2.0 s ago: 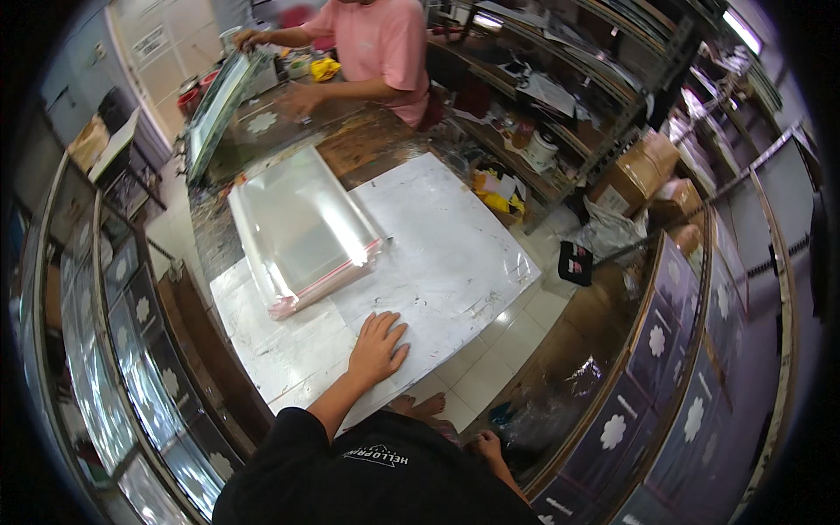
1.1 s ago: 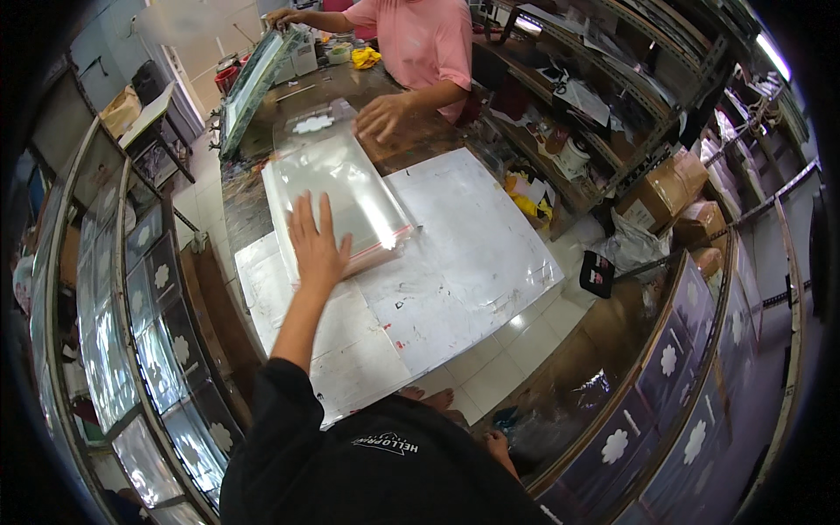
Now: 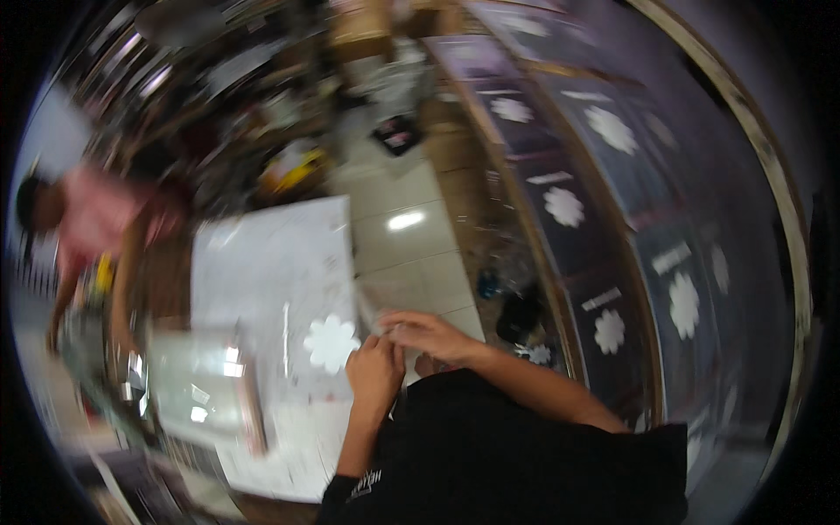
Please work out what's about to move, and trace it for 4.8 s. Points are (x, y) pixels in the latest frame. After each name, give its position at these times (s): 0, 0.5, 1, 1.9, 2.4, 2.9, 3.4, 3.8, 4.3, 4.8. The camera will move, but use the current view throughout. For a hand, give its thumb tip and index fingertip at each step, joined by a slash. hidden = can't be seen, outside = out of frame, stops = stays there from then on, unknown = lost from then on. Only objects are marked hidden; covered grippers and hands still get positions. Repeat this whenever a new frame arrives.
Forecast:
clear plastic bag with white flower print: (328, 345) (488, 254) (729, 270) (698, 301) (694, 302) (689, 303) stops
left hand: (396, 342)/(391, 345) (433, 317)/(434, 302) (439, 307)/(438, 297) (443, 330)/(443, 320) (443, 328)/(443, 318) (439, 329)/(439, 320) (437, 330)/(437, 321) (437, 330)/(436, 320) (438, 327)/(434, 316) (292, 351)/(263, 343)
right hand: (397, 334)/(383, 324) (579, 248)/(565, 224) (729, 344)/(731, 334) (705, 371)/(709, 358) (709, 369)/(714, 356) (709, 369)/(714, 356) (709, 369)/(713, 357) (718, 370)/(723, 365) (722, 317)/(724, 305) (432, 264)/(425, 265)

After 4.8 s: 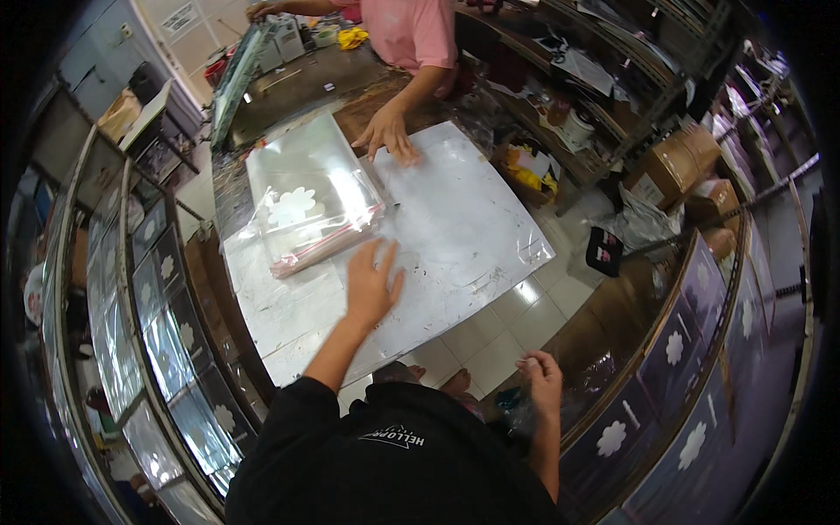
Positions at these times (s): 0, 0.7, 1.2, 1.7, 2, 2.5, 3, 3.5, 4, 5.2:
clear plastic bag with white flower print: (297, 205) (316, 177) (506, 188) (631, 259) (627, 262) (668, 296) (727, 340) (701, 466) (682, 490) hidden
left hand: (401, 273)/(397, 244) (364, 133)/(357, 137) (577, 115)/(552, 115) (657, 244)/(656, 233) (653, 289)/(668, 269) (589, 387)/(608, 376) (532, 341)/(535, 334) (494, 342)/(490, 337) (486, 334)/(483, 331) (544, 318)/(544, 305)
right hand: (533, 361)/(528, 355) (526, 350)/(521, 346) (614, 213)/(609, 177) (677, 240)/(672, 203) (684, 259)/(661, 256) (712, 325)/(707, 311) (756, 395)/(766, 372) outside/(696, 522) outside (725, 460)/(729, 458)

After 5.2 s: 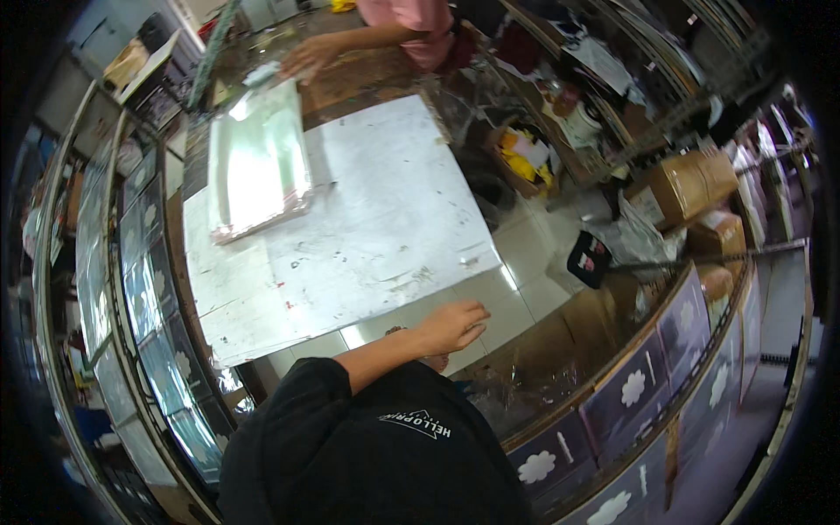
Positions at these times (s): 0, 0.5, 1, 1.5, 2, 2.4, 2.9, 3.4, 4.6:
clear plastic bag with white flower print: (262, 79) (281, 126) (387, 190) (553, 321) (631, 498) (597, 513) stops
left hand: (479, 331)/(484, 316) (333, 163)/(327, 136) (430, 250)/(420, 248) (489, 358)/(516, 330) (460, 310)/(475, 297) (464, 327)/(477, 318) (457, 327)/(469, 317) (458, 328)/(473, 321) (453, 333)/(466, 324)
right hand: outside (600, 323)/(600, 305) (482, 322)/(486, 292) (580, 352)/(583, 334) outside outside outside outside outside

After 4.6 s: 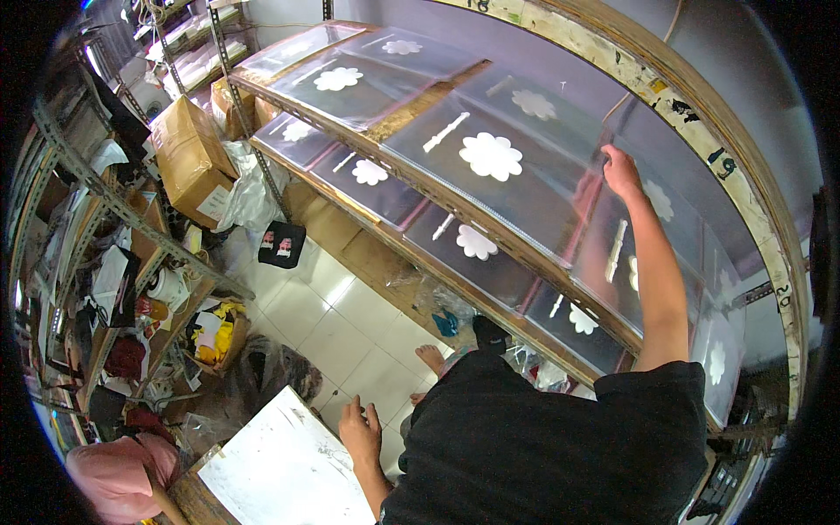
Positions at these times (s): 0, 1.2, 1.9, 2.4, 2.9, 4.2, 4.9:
clear plastic bag with white flower print: hidden hidden outside outside (254, 386) (403, 55) (414, 58)
left hand: (370, 406)/(357, 396) (348, 524)/outside outside (318, 475)/(293, 480) (346, 414)/(301, 405) (335, 335)/(323, 332) (336, 336)/(324, 334)
right hand: (609, 159)/(603, 147) (301, 373)/(292, 374) (367, 379)/(363, 378) (311, 440)/(294, 442) (251, 311)/(233, 314) (482, 53)/(479, 50) (482, 62)/(479, 61)

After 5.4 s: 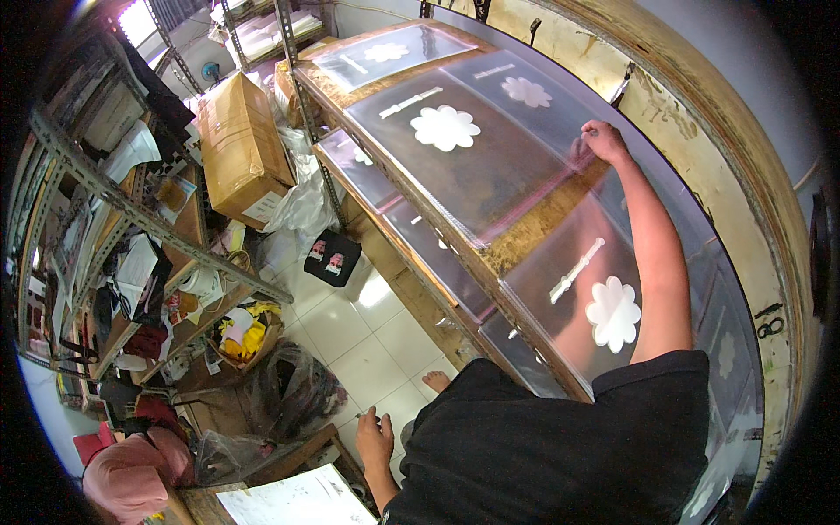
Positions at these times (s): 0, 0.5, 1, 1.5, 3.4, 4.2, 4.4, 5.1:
clear plastic bag with white flower print: hidden hidden hidden hidden (271, 427) (444, 120) stops
left hand: (385, 417)/(373, 409) (387, 421)/(375, 416) outside unknown
right hand: (584, 135)/(585, 129) (574, 116)/(574, 109) (327, 155)/(312, 149) (339, 402)/(336, 400) (286, 319)/(268, 311) (539, 136)/(555, 116) (540, 146)/(560, 128) (539, 154)/(555, 130)

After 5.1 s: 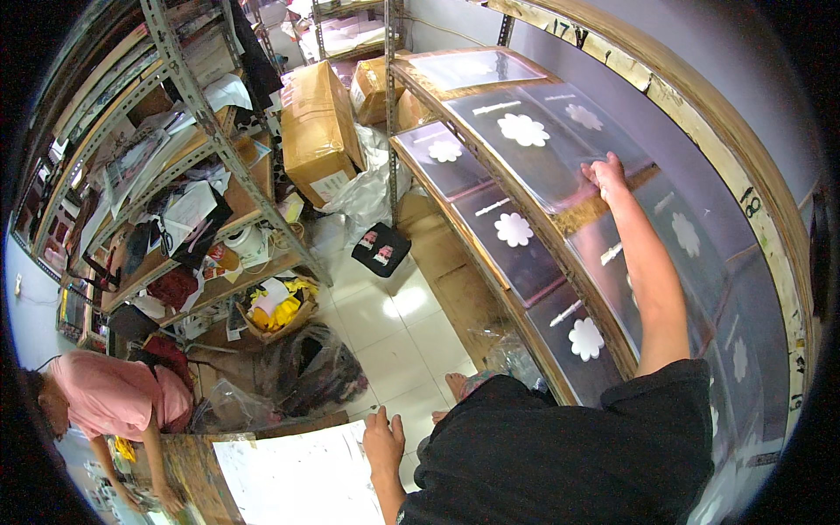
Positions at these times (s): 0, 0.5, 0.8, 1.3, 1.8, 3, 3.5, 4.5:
clear plastic bag with white flower print: hidden hidden hidden hidden outside outside (257, 521) (283, 208)
left hand: (397, 418)/(384, 409) (398, 420)/(385, 410) (398, 422)/(385, 412) (384, 444)/(367, 437) (384, 493)/(363, 501) outside (293, 494)/(290, 495) (309, 288)/(293, 276)
right hand: (593, 168)/(607, 152) (599, 165)/(603, 150) (584, 179)/(581, 175) (443, 145)/(434, 140) (405, 352)/(402, 352) (401, 314)/(397, 312) (369, 332)/(361, 329) (327, 187)/(316, 188)

